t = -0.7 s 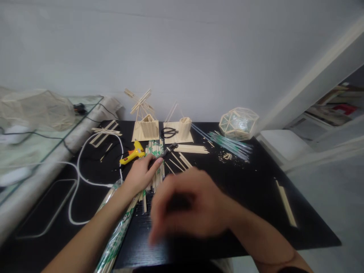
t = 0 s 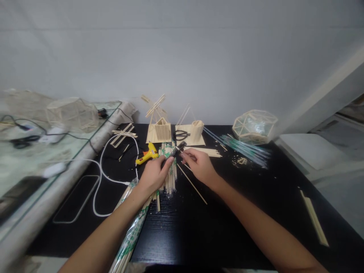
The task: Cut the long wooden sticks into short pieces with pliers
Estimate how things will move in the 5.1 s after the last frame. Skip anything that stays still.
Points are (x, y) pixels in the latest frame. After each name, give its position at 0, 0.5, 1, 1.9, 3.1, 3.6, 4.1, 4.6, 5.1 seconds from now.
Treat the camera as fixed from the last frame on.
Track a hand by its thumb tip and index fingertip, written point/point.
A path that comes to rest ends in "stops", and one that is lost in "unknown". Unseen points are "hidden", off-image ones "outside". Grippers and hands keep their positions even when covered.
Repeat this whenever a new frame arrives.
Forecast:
black pliers: (173, 153) (173, 154) (173, 157) (179, 159) (178, 156) (177, 154) stops
thin wooden stick: (188, 166) (188, 167) (198, 178) (202, 184) (223, 147) (239, 141) (203, 161) (195, 154) (195, 155)
left hand: (173, 158)/(167, 169) (172, 158)/(167, 167) (170, 162)/(168, 165) (175, 162)/(169, 176) (173, 159)/(163, 174) (172, 157)/(162, 173) (168, 155)/(162, 171) (171, 157)/(166, 159) (173, 159)/(163, 161)
right hand: (181, 154)/(181, 159) (182, 153)/(183, 163) (180, 158)/(182, 166) (185, 168)/(182, 155) (222, 132)/(227, 123) (249, 125)/(259, 124) (193, 146)/(195, 143) (182, 153)/(182, 152) (182, 153)/(183, 155)

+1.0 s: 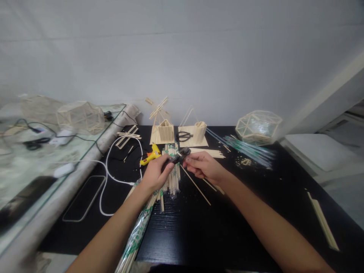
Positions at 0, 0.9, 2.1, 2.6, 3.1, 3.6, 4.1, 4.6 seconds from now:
thin wooden stick: (202, 179) (206, 184) (226, 148) (242, 142) (206, 162) (198, 155) stops
left hand: (173, 163)/(171, 166) (178, 163)/(173, 177) (176, 160)/(166, 175) (175, 158)/(165, 174) (172, 156)/(166, 172) (174, 158)/(169, 160) (176, 160)/(167, 162) (176, 159)/(167, 165)
right hand: (184, 159)/(185, 167) (189, 168)/(185, 156) (225, 133)/(230, 124) (252, 126)/(263, 124) (196, 148)/(198, 144) (186, 154)/(185, 153) (185, 154)/(187, 156) (184, 154)/(187, 157)

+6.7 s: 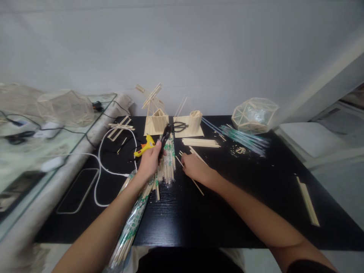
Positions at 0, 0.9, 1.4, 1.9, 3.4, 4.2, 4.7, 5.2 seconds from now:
black pliers: (165, 138) (171, 142) (174, 144) stops
thin wooden stick: (191, 176) (194, 146) (194, 144) (193, 144) (198, 161) (193, 150) (195, 150) (196, 157)
left hand: (159, 141)/(165, 156) (167, 148)/(166, 151) (170, 150)/(166, 152) (171, 150)/(166, 153) (169, 148)/(164, 160) (171, 150)/(163, 153) (171, 150)/(164, 153) (170, 147)/(165, 162)
right hand: (185, 168)/(182, 165) (184, 142)/(180, 149) (182, 143)/(182, 143) (181, 144)/(182, 145) (179, 142)/(181, 147) (181, 140)/(185, 149) (181, 140)/(185, 150) (181, 142)/(180, 148)

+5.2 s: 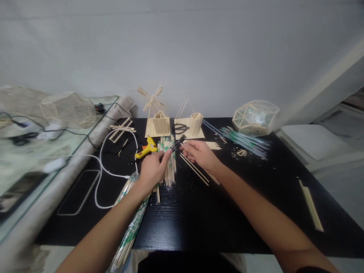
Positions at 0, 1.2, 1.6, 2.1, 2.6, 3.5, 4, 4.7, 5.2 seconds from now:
black pliers: (175, 146) (144, 137) (153, 139) (160, 136) (175, 139) (176, 138) (172, 141) (174, 151) (174, 152)
thin wooden stick: (196, 159) (189, 166) (186, 168) (185, 158) (182, 159) (183, 159) (183, 159) (183, 165) (184, 166)
left hand: (170, 149)/(166, 164) (162, 146)/(159, 149) (168, 149)/(164, 152) (173, 150)/(168, 152) (182, 150)/(177, 147) (184, 150)/(180, 149) (174, 150)/(171, 147) (175, 160)/(163, 146) (176, 162)/(160, 155)
right hand: (182, 144)/(181, 150) (194, 163)/(190, 160) (195, 164)/(192, 158) (183, 157)/(182, 161) (179, 162)/(181, 164) (180, 161)/(182, 165) (178, 159)/(181, 164) (178, 158)/(176, 160) (178, 159)/(175, 160)

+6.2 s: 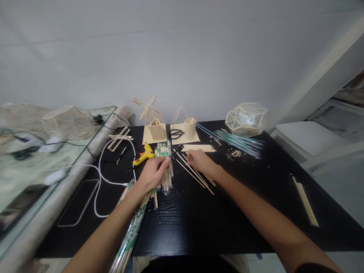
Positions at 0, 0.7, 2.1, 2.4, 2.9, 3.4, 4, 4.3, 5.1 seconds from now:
black pliers: (175, 153) (171, 154) (171, 154) (169, 152) (170, 154) (170, 154) (148, 150) (126, 147) (121, 144)
thin wooden stick: (192, 162) (188, 171) (190, 172) (189, 170) (192, 167) (195, 168) (194, 167) (194, 171) hidden
left hand: (170, 158)/(168, 170) (169, 159)/(163, 169) (167, 159)/(161, 170) (165, 158)/(161, 168) (168, 160)/(162, 159) (168, 159)/(163, 166) (143, 145)/(156, 158) (119, 145)/(138, 153) (117, 143)/(133, 150)
right hand: (188, 163)/(189, 162) (173, 157)/(177, 159) (175, 158)/(174, 161) (176, 156)/(174, 161) (176, 155)/(180, 161) (177, 154)/(175, 158) (185, 159)/(181, 151) (184, 165)/(183, 159) (171, 160)/(170, 157)

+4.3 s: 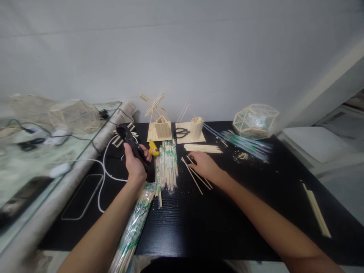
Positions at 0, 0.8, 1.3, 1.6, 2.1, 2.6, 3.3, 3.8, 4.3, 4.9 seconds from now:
black pliers: (133, 144) (127, 141) (121, 139) (121, 140) (121, 138) (130, 140) (135, 141) (137, 140) stops
bunch of wooden sticks: (183, 169) (183, 169) (183, 169) (183, 169) (183, 169) (183, 169) (183, 169) (186, 171) (193, 168) (198, 160)
left hand: (125, 142)/(144, 150) (124, 140)/(139, 147) (124, 139)/(136, 148) (125, 139)/(136, 148) (127, 140)/(137, 149) (137, 144)/(144, 152) (142, 145)/(148, 153) stops
right hand: (189, 165)/(188, 159) (176, 159)/(174, 156) (174, 157)/(172, 158) (167, 156)/(165, 156) (147, 169)/(144, 171) (220, 130)/(219, 132) (222, 142)/(226, 137) (192, 173)/(195, 164) (202, 170)/(201, 165) (203, 159)/(202, 160)

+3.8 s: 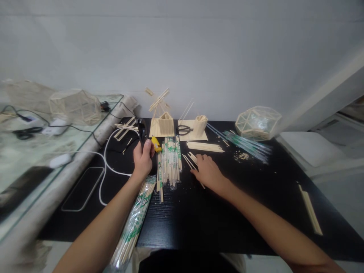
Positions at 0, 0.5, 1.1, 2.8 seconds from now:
bunch of wooden sticks: (198, 166) (203, 164) (210, 156) (203, 157)
right hand: (193, 170)/(197, 162) (204, 167)/(203, 163) (205, 157)/(204, 158) (199, 161)/(197, 156)

